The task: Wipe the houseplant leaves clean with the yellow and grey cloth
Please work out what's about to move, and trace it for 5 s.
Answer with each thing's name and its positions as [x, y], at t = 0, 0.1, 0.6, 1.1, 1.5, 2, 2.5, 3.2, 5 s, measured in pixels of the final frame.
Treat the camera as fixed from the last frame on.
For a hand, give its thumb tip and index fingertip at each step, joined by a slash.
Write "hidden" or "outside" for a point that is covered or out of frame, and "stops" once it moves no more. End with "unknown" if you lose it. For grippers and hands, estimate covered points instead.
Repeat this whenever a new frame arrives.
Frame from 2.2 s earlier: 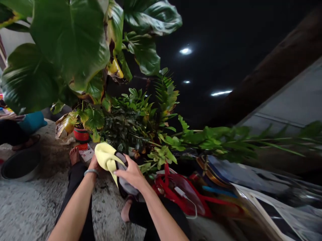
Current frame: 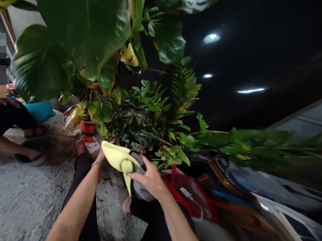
yellow and grey cloth: [127, 167] [158, 148] [148, 154] [129, 173] [135, 156] [142, 151] [143, 153] [138, 141] hidden
left hand: [114, 144]/[114, 143] [114, 145]/[114, 142] [114, 146]/[114, 142] [113, 145]/[114, 142] [115, 146]/[115, 143] [114, 145]/[114, 141] [120, 150]/[119, 145] [116, 150]/[116, 145] [116, 152]/[116, 147]
right hand: [131, 169]/[134, 152] [155, 151]/[164, 141] [148, 158]/[153, 149] [134, 178]/[137, 161] [133, 159]/[138, 151] [137, 154]/[143, 149] [138, 156]/[144, 148] [138, 149]/[148, 130] unknown

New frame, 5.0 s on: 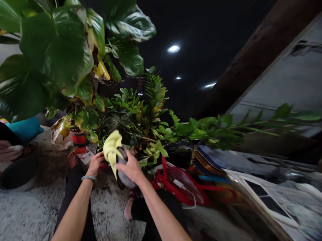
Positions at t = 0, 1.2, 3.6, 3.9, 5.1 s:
yellow and grey cloth: hidden [115, 179] [125, 177] [120, 167] [123, 150]
left hand: [106, 157]/[107, 153] [102, 156]/[103, 155] [101, 167]/[99, 161] [118, 191]/[109, 167] [119, 152]/[113, 139]

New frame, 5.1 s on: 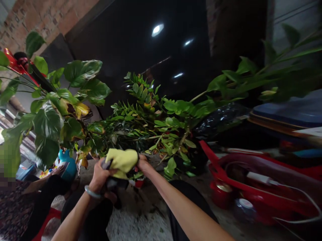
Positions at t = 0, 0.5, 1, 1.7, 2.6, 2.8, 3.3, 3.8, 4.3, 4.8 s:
yellow and grey cloth: [120, 165] [124, 150] [124, 154] [104, 162] [129, 159] [112, 128] [112, 130] [110, 134] [109, 154] [109, 157]
left hand: [114, 168]/[109, 158] [120, 155]/[115, 146] [117, 159]/[115, 146] [100, 164]/[96, 152] [122, 157]/[118, 146] [115, 138]/[105, 129] [112, 141]/[103, 130] [109, 145]/[99, 134] [105, 162]/[99, 152] [104, 162]/[96, 154]

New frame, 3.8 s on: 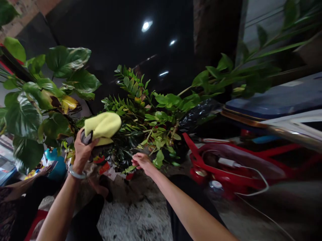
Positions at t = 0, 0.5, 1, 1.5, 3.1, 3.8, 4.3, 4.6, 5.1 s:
yellow and grey cloth: [101, 130] [99, 152] [100, 154] [115, 151] [113, 153] [113, 132] [101, 135] [103, 170] [105, 176]
left hand: [99, 142]/[89, 130] [96, 160]/[89, 149] [94, 160]/[86, 153] [109, 158]/[102, 143] [106, 155]/[102, 140] [112, 145]/[106, 132] [101, 149]/[92, 136] [96, 172]/[92, 157] [101, 175]/[96, 163]

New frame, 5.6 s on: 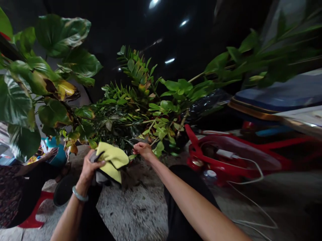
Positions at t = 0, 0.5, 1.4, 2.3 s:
yellow and grey cloth: [110, 163] [122, 156] [105, 145] [121, 189]
left hand: [106, 160]/[101, 155] [117, 156]/[113, 143] [106, 156]/[98, 150] [119, 207]/[112, 186]
right hand: [131, 145]/[134, 148] [134, 148]/[135, 150] [130, 145]/[133, 148] [121, 165]/[121, 160]

